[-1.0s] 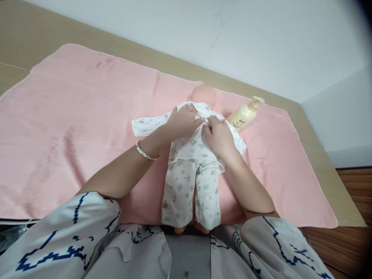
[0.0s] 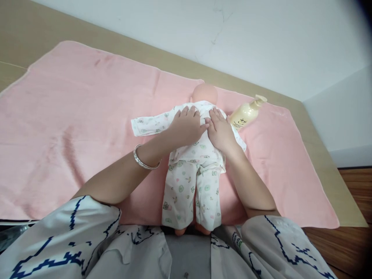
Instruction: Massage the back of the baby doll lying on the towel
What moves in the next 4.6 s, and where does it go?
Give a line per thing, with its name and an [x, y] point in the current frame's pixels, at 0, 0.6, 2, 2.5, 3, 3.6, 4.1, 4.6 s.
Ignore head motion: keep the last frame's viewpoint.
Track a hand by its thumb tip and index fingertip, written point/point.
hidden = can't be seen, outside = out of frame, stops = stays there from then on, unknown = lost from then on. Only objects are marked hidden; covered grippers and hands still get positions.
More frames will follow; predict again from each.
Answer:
right hand: [207, 119]/[208, 111] [200, 127]/[205, 111] [201, 132]/[204, 115] [208, 121]/[210, 108] [202, 132]/[204, 118] [200, 131]/[202, 116] [201, 135]/[204, 120] [207, 125]/[205, 113]

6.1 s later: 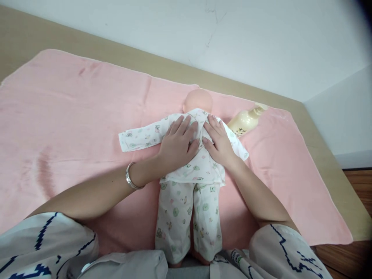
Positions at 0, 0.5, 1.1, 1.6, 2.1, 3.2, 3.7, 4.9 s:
left hand: [196, 140]/[196, 123] [196, 141]/[197, 126] [196, 137]/[199, 124] [194, 131]/[194, 117] [196, 141]/[200, 126] [188, 135]/[193, 121] [189, 135]/[193, 121] [247, 87]/[243, 94]
right hand: [202, 139]/[199, 123] [205, 136]/[202, 123] [204, 137]/[200, 124] [201, 146]/[200, 131] [205, 139]/[203, 125] [203, 145]/[200, 124] [195, 145]/[193, 125] [261, 120]/[256, 99]

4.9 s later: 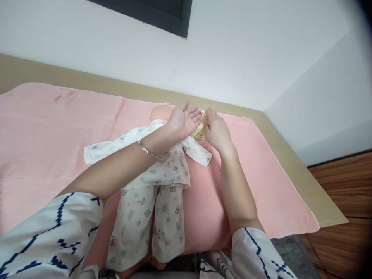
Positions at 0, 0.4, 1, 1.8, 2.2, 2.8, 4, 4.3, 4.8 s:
left hand: [190, 101]/[196, 107] [165, 116]/[184, 123] [127, 130]/[168, 134] unknown
right hand: [210, 125]/[206, 110] [205, 124]/[206, 110] [133, 203]/[136, 146] [118, 234]/[110, 174] [109, 277]/[96, 220] [153, 155]/[146, 146] [176, 139]/[175, 126] [164, 148]/[161, 135] [165, 143]/[166, 132]

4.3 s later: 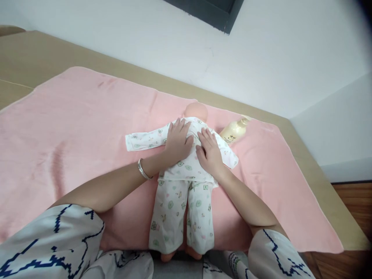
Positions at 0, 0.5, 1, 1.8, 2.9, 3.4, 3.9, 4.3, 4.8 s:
left hand: [190, 136]/[191, 124] [189, 137]/[190, 125] [190, 142]/[194, 132] [193, 141]/[195, 131] [192, 140]/[192, 127] [195, 150]/[193, 134] [197, 164]/[200, 146] [192, 144]/[194, 131] [192, 148]/[196, 133]
right hand: [199, 146]/[196, 132] [200, 141]/[200, 130] [198, 137]/[201, 123] [198, 144]/[199, 131] [197, 147]/[200, 134] [201, 141]/[200, 130] [201, 138]/[201, 127] [194, 154]/[193, 141] [200, 140]/[201, 128]

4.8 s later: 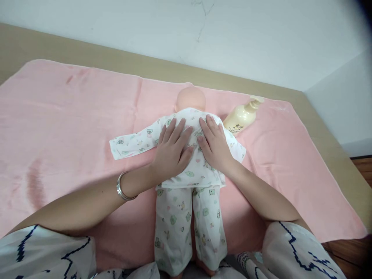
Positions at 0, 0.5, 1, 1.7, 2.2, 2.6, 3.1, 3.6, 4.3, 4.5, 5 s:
left hand: [190, 147]/[193, 128] [193, 147]/[193, 127] [195, 156]/[196, 136] [195, 156]/[194, 135] [190, 138]/[182, 118] [188, 143]/[186, 121] [185, 142]/[187, 124] [186, 142]/[188, 125] [185, 142]/[187, 125] [186, 143]/[190, 130] [208, 92]/[229, 93]
right hand: [199, 136]/[198, 120] [198, 140]/[200, 122] [202, 132]/[199, 117] [202, 132]/[205, 115] [189, 161]/[189, 139] [197, 141]/[201, 119] [201, 147]/[198, 124] [201, 148]/[196, 128] [195, 149]/[188, 133] [195, 148]/[187, 133] [252, 112]/[265, 82]

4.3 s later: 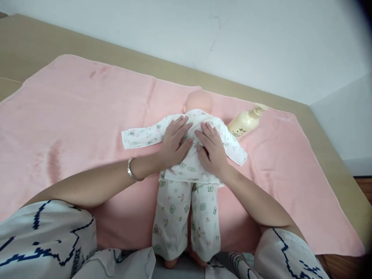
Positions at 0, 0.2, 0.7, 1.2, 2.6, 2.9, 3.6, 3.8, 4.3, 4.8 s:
left hand: [190, 138]/[194, 124] [191, 140]/[196, 128] [216, 95]/[235, 97] [234, 80]/[244, 94] [216, 135]/[251, 147] [210, 132]/[249, 143] [216, 149]/[240, 154] [217, 174]/[216, 164] [201, 193]/[193, 176] [188, 112]/[223, 130]
right hand: [199, 146]/[193, 131] [199, 145]/[193, 131] [255, 117]/[269, 91] [246, 120]/[250, 100] [199, 171]/[206, 139] [193, 197]/[193, 164] [189, 212]/[173, 192] [179, 232]/[163, 204] [174, 232]/[153, 224] [182, 193]/[174, 164]

